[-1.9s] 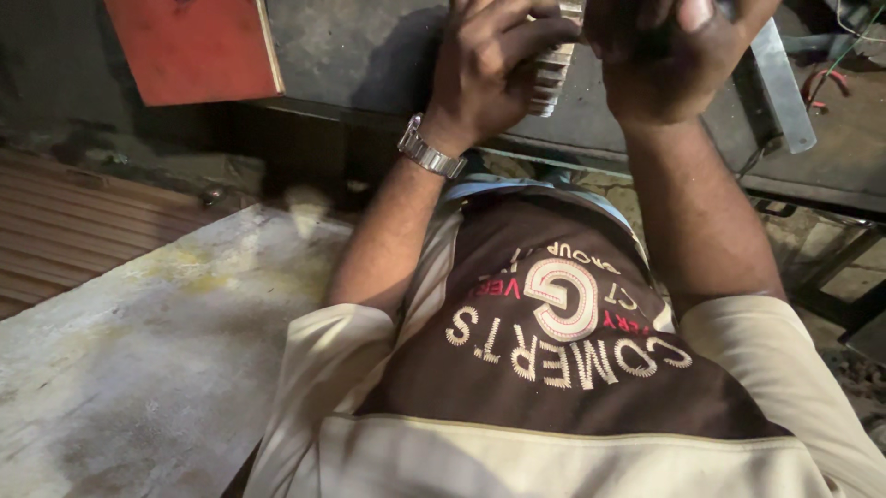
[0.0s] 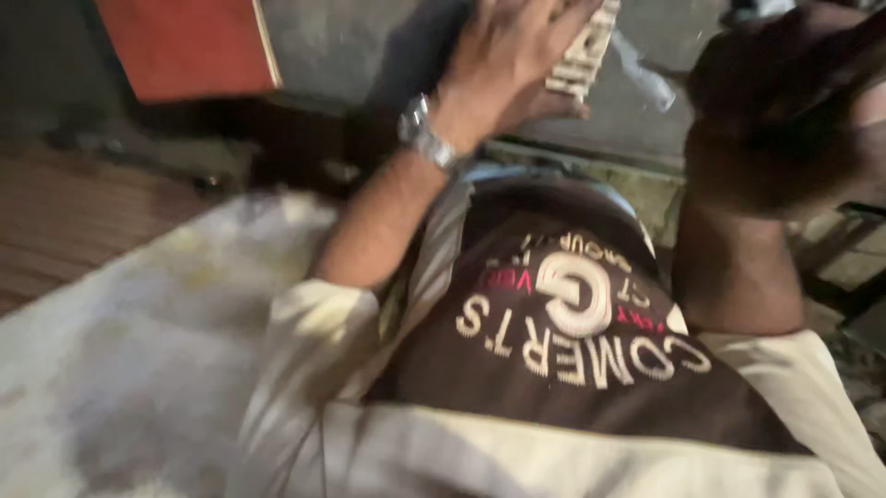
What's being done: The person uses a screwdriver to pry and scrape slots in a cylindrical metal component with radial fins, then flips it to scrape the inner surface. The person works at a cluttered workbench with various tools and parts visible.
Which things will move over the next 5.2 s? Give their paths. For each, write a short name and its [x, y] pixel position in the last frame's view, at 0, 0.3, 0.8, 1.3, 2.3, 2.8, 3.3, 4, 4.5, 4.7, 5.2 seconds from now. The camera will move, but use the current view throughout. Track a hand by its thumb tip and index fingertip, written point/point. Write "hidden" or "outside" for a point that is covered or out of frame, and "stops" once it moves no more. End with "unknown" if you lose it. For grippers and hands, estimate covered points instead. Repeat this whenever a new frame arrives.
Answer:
finned cylindrical metal housing: [568, 48] [575, 35] [572, 35] [569, 9] [563, 8] [559, 12] [557, 15] [552, 3] [562, 0] [565, 2] [579, 12]
green-handled screwdriver: [755, 131] [717, 69] [701, 63] [704, 51] [709, 27] [708, 54] [696, 61] [690, 19] outside outside [690, 30]
left hand: [577, 109]/outside [604, 112]/outside [601, 118]/[651, 12] [592, 91]/outside [590, 89]/outside [593, 89]/outside [582, 69]/outside [583, 88]/outside [593, 84]/outside [599, 82]/outside [619, 101]/outside
right hand: [860, 96]/[793, 101] [853, 59]/[806, 42] [823, 55]/[762, 58] outside [760, 32]/[718, 2] [762, 48]/[737, 33] [788, 40]/[741, 49] outside outside outside outside/[703, 51]

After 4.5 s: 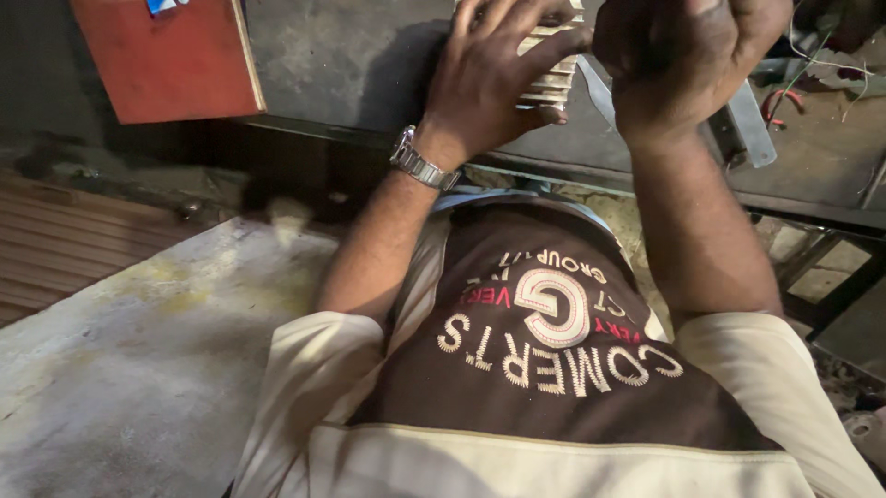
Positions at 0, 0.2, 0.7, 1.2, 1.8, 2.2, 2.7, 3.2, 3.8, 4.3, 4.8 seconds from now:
finned cylindrical metal housing: [533, 50] [536, 52] [549, 61] [556, 47] [541, 48] [533, 59] [505, 81] [505, 78] [504, 72] [509, 66] [512, 67]
green-handled screwdriver: [651, 48] [642, 49] [643, 83] [647, 41] [626, 44] [613, 50] [573, 91] [568, 88] [563, 78] [563, 82] [581, 71]
left hand: [564, 123]/[585, 33] [569, 122]/[587, 29] [588, 140]/[598, 10] [583, 122]/[604, 10] [583, 121]/[593, 15] [579, 72]/[577, 17] [553, 92]/[548, 47] [549, 86]/[545, 46] [550, 92]/[543, 33] [545, 94]/[560, 48] [550, 78]/[561, 41]
right hand: [708, 17]/outside outside [696, 46]/[656, 100] [766, 33]/[701, 51] [632, 63]/[627, 24] [628, 71]/[624, 22] [594, 109]/[597, 64] [567, 104]/[594, 55] [581, 94]/[572, 49] [561, 105]/[584, 44] [564, 96]/[583, 44]

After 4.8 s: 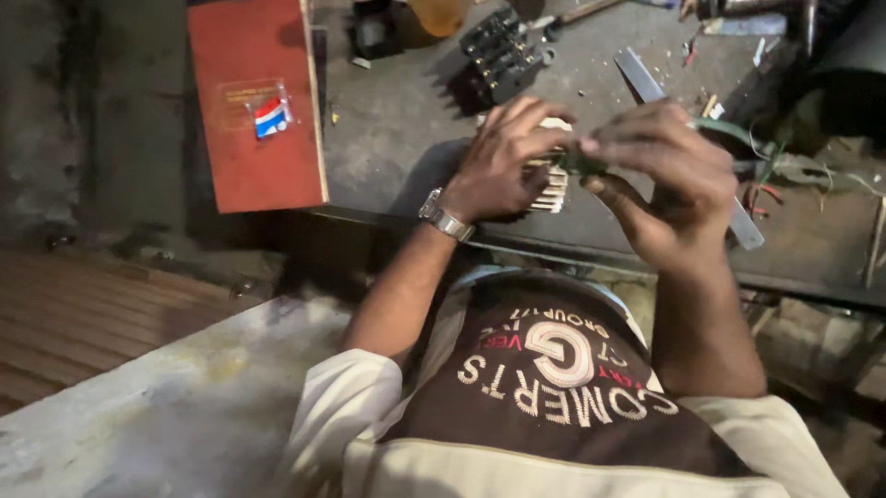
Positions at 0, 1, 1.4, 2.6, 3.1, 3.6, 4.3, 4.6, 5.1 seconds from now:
green-handled screwdriver: [584, 160] [577, 152] [583, 153] [595, 144] [669, 128] [605, 203] [597, 197] [584, 196] [580, 200]
left hand: [563, 171]/[571, 145] [458, 132]/[470, 114] [533, 154]/[530, 143] [542, 160]/[543, 151] [547, 163]/[549, 151] [544, 166]/[558, 153] [554, 161]/[557, 148] [550, 159]/[543, 152] [552, 156]/[554, 148]
right hand: [573, 178]/[583, 143] [570, 179]/[577, 150] [583, 185]/[591, 145] [590, 157]/[602, 119] [733, 105]/[743, 74] [584, 181]/[565, 150] [567, 173]/[571, 154] [554, 167]/[553, 147] [556, 168]/[555, 144]

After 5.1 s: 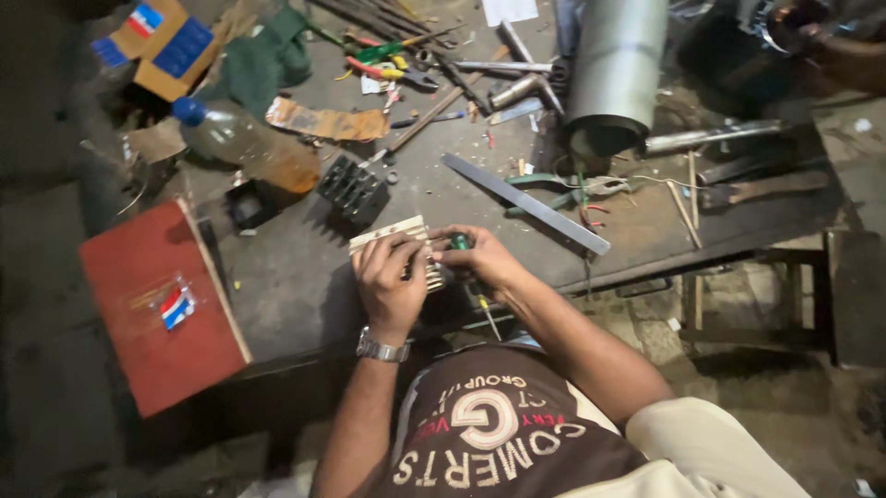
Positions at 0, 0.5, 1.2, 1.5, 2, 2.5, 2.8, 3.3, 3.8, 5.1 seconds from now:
green-handled screwdriver: [471, 277] [475, 276] [475, 280] [476, 281] [471, 272] [473, 243] [475, 242] hidden hidden [473, 259]
left hand: [422, 251]/[419, 245] [423, 257]/[422, 249] [424, 254]/[419, 248] [427, 255]/[420, 252] [424, 251]/[413, 247] [404, 255]/[405, 244] [406, 252]/[409, 243] [405, 254]/[411, 243] [406, 256]/[411, 245] [420, 263]/[421, 252]
right hand: [436, 258]/[429, 239] [437, 257]/[430, 240] [436, 258]/[432, 242] [437, 259]/[431, 241] [437, 259]/[431, 234] [441, 249]/[439, 236] [447, 238]/[454, 237] [452, 230]/[460, 235] [462, 267]/[470, 267] [452, 250]/[451, 253]

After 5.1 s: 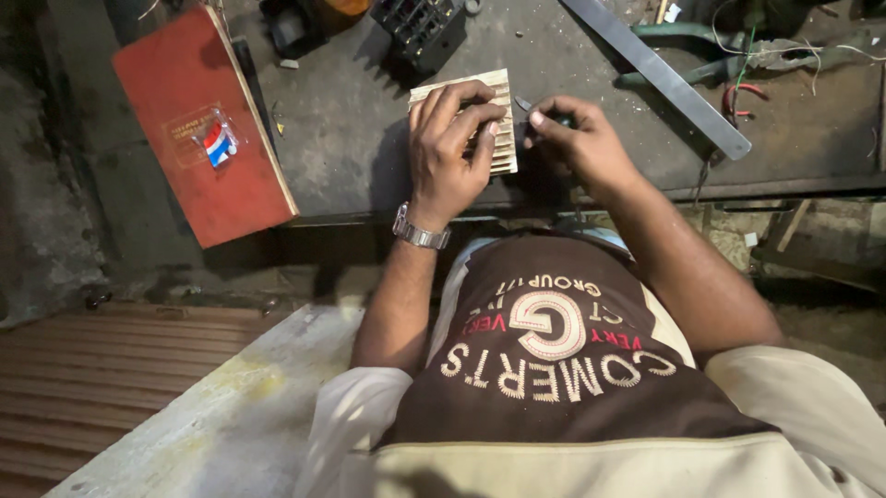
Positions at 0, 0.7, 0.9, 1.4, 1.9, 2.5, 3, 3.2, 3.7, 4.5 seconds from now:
green-handled screwdriver: [556, 131] [668, 98] [591, 151] [576, 169] [557, 155] [570, 160] [577, 157] [574, 151] [573, 176] [582, 106]
right hand: [533, 116]/[530, 120] [747, 82]/[769, 37] [605, 174]/[600, 115] [567, 182]/[548, 146] [577, 192]/[541, 145] [569, 185]/[544, 150] [578, 174]/[551, 142] [564, 170]/[549, 137] [561, 182]/[545, 157] [535, 113]/[550, 103]

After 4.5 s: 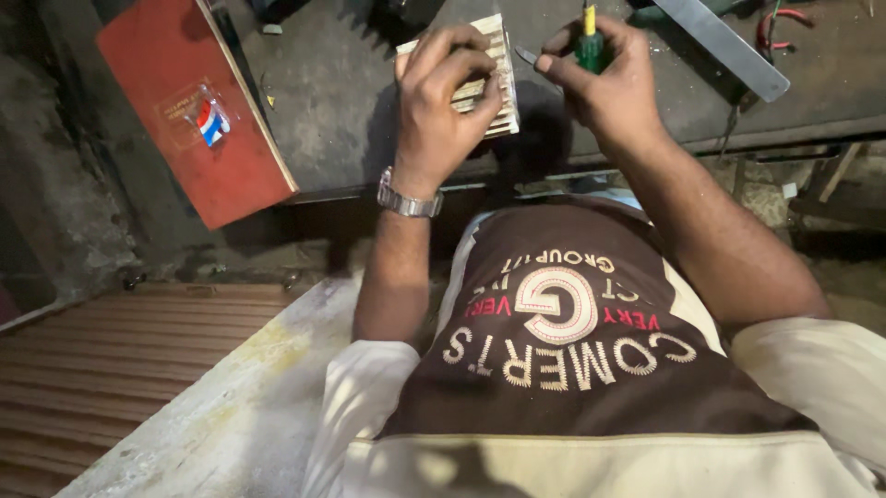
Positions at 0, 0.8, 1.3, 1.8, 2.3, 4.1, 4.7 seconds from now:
green-handled screwdriver: [590, 50] [545, 144] [522, 172] [572, 77] [613, 62] [528, 54] [582, 69]
left hand: [497, 85]/[488, 73] [488, 77]/[485, 62] [480, 83]/[480, 65] [490, 107]/[476, 100] [465, 113]/[455, 98] [474, 97]/[458, 89] [462, 90]/[454, 91]
right hand: [536, 62]/[553, 49] [528, 145]/[523, 120] [507, 164]/[497, 139] [564, 91]/[560, 32] [605, 74]/[648, 30] [515, 41]/[528, 28] [634, 46]/[604, 33]

